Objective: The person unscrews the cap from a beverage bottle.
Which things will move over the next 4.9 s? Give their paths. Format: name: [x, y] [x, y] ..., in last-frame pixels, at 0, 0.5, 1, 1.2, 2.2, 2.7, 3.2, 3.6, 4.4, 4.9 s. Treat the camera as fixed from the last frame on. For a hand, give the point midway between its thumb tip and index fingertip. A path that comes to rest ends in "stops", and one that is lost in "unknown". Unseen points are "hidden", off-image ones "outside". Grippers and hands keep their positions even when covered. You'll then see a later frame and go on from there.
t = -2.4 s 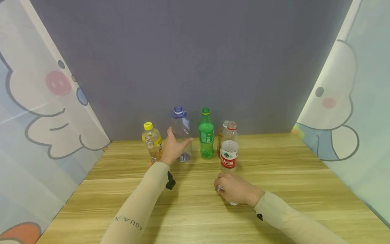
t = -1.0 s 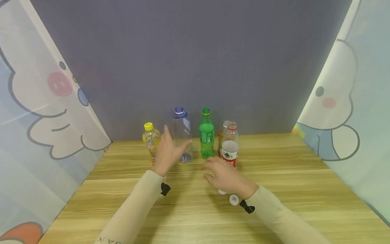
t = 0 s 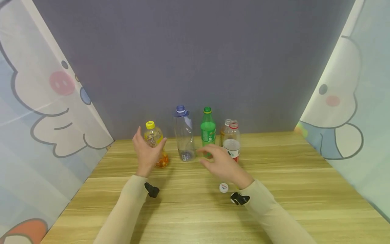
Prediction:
clear bottle with yellow-orange label: [156, 145] [156, 145] [155, 146] [155, 145] [176, 148] [184, 152] [185, 155] [184, 156] [185, 158] [188, 160]
yellow bottle cap: [150, 125] [150, 125] [148, 126] [148, 125] [187, 134] [201, 142] [214, 145] stops
left hand: [150, 133] [151, 135] [152, 137] [154, 136] [182, 143] [192, 149] [195, 154] [194, 154] [197, 156] [201, 159]
right hand: [197, 158] [195, 152] [196, 147] [196, 145] [198, 140] [202, 139] [205, 149] stops

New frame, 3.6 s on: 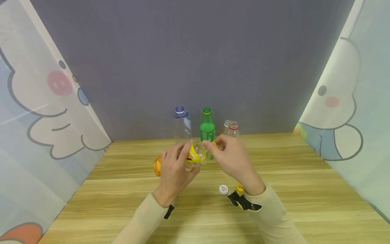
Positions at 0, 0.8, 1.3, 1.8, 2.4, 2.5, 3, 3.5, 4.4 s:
left hand: [194, 155] [197, 157] [201, 161] [199, 159] [201, 159] [201, 160] [199, 159] stops

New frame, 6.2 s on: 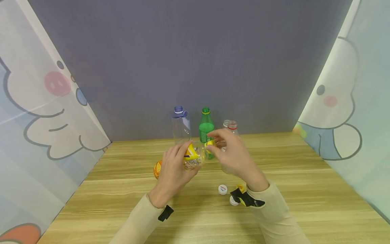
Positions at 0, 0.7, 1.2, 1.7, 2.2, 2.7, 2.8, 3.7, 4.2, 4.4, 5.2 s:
left hand: [195, 157] [195, 156] [195, 157] [195, 156] [194, 156] [195, 157] [195, 157] [195, 158] [195, 158] [195, 158] [188, 152]

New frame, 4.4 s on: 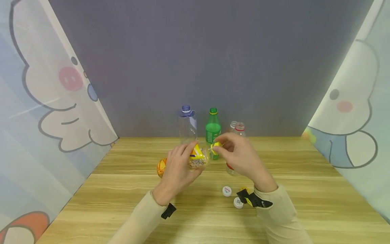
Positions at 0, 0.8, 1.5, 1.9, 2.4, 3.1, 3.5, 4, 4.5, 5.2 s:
clear bottle with yellow-orange label: [189, 159] [186, 153] [181, 148] [178, 148] [174, 145] [173, 143] [172, 141] [170, 138] [168, 139] [167, 142]
yellow bottle cap: [218, 146] [220, 143] [216, 157] [214, 169] [212, 182] [214, 194] [214, 197] [214, 199] stops
left hand: [201, 158] [193, 151] [185, 144] [181, 141] [175, 138] [174, 135] [172, 133] [170, 129] [168, 130] [166, 135]
right hand: [214, 148] [218, 146] [216, 161] [213, 173] [210, 187] [214, 201] [216, 205] [214, 208] [214, 208] [214, 199]

